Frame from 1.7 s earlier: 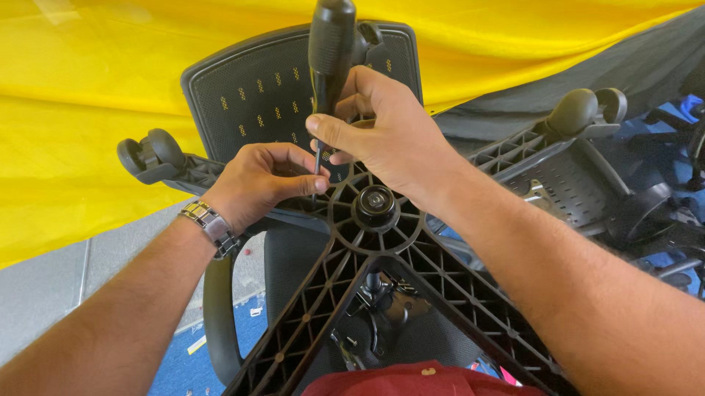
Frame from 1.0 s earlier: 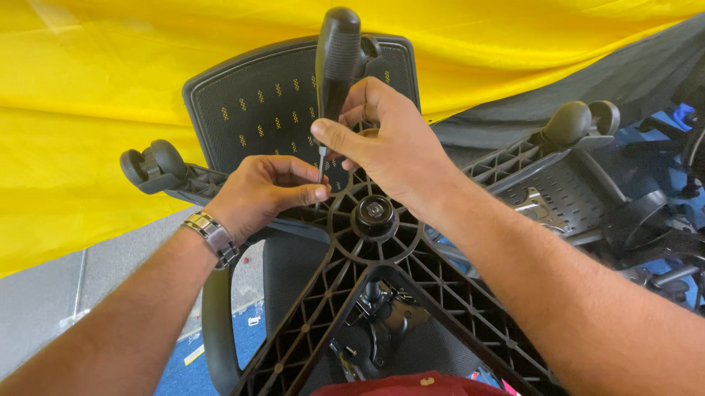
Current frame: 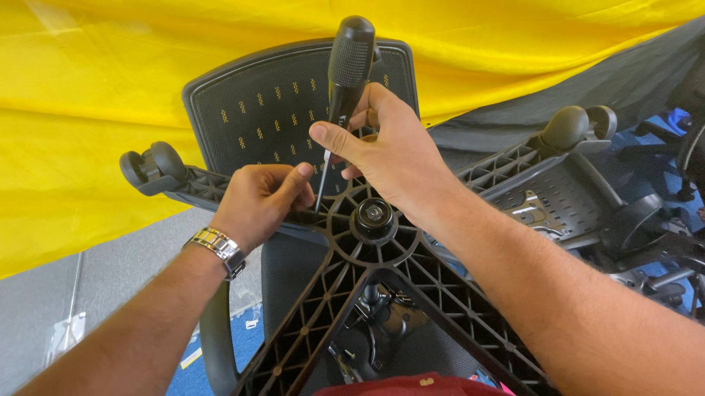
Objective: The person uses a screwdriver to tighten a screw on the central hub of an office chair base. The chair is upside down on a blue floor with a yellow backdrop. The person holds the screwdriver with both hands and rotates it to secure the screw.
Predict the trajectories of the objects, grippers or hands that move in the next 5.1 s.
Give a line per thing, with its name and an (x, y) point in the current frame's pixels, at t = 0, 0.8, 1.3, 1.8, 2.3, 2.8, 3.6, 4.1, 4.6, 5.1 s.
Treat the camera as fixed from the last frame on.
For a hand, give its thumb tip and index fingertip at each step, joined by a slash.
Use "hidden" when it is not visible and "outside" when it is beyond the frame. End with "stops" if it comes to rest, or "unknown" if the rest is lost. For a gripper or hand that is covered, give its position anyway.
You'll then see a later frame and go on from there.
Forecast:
black-handled screwdriver: (343, 103) (333, 98) (325, 98) (333, 103) (343, 102) (329, 97) (318, 100) (333, 103) (325, 101) (329, 105)
left hand: (308, 169)/(307, 200) (327, 202)/(329, 196) (315, 208)/(324, 191) (308, 206)/(316, 197) (323, 214)/(324, 200) (314, 208)/(325, 197) (322, 206)/(325, 194) (318, 202)/(319, 194) (318, 200)/(318, 196) (319, 200)/(324, 193)
right hand: (314, 127)/(336, 124) (326, 131)/(319, 110) (322, 137)/(311, 108) (307, 142)/(302, 121) (317, 136)/(326, 118) (325, 136)/(311, 106) (320, 139)/(322, 125) (312, 131)/(318, 115) (317, 136)/(311, 111) (309, 137)/(302, 116)

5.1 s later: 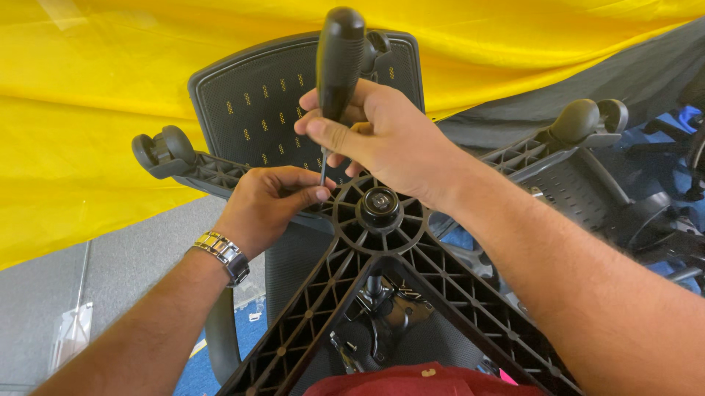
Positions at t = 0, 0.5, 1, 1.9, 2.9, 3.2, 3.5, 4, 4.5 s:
black-handled screwdriver: (333, 99) (329, 97) (320, 95) (312, 99) (320, 93) (315, 96) (318, 94) (313, 99) (313, 101)
right hand: (312, 130)/(305, 109) (308, 125)/(303, 110) (313, 127)/(306, 105) (303, 140)/(299, 116) (314, 133)/(303, 111) (297, 139)/(303, 117) (300, 138)/(308, 122) (304, 145)/(313, 128) (305, 145)/(316, 122)

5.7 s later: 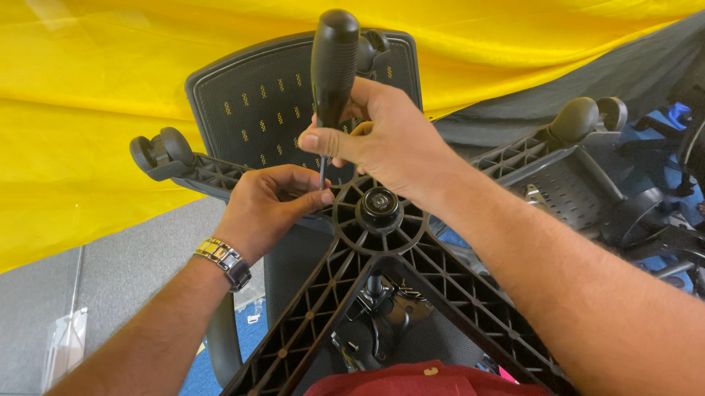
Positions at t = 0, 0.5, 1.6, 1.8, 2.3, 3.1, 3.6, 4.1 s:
black-handled screwdriver: (329, 102) (318, 98) (318, 95) (312, 101) (305, 102) (316, 95) stops
left hand: (327, 199)/(326, 188) (323, 193)/(323, 185) (316, 187)/(323, 177) (322, 192)/(323, 184) (322, 193)/(323, 187) (320, 186)/(326, 180) (325, 191)/(326, 184) (323, 193)/(330, 187)
right hand: (302, 142)/(315, 127) (302, 141)/(315, 117) (302, 134)/(302, 120) (287, 143)/(299, 118) (304, 145)/(311, 124) (307, 134)/(318, 120) (300, 140)/(301, 122) (310, 134)/(296, 114)

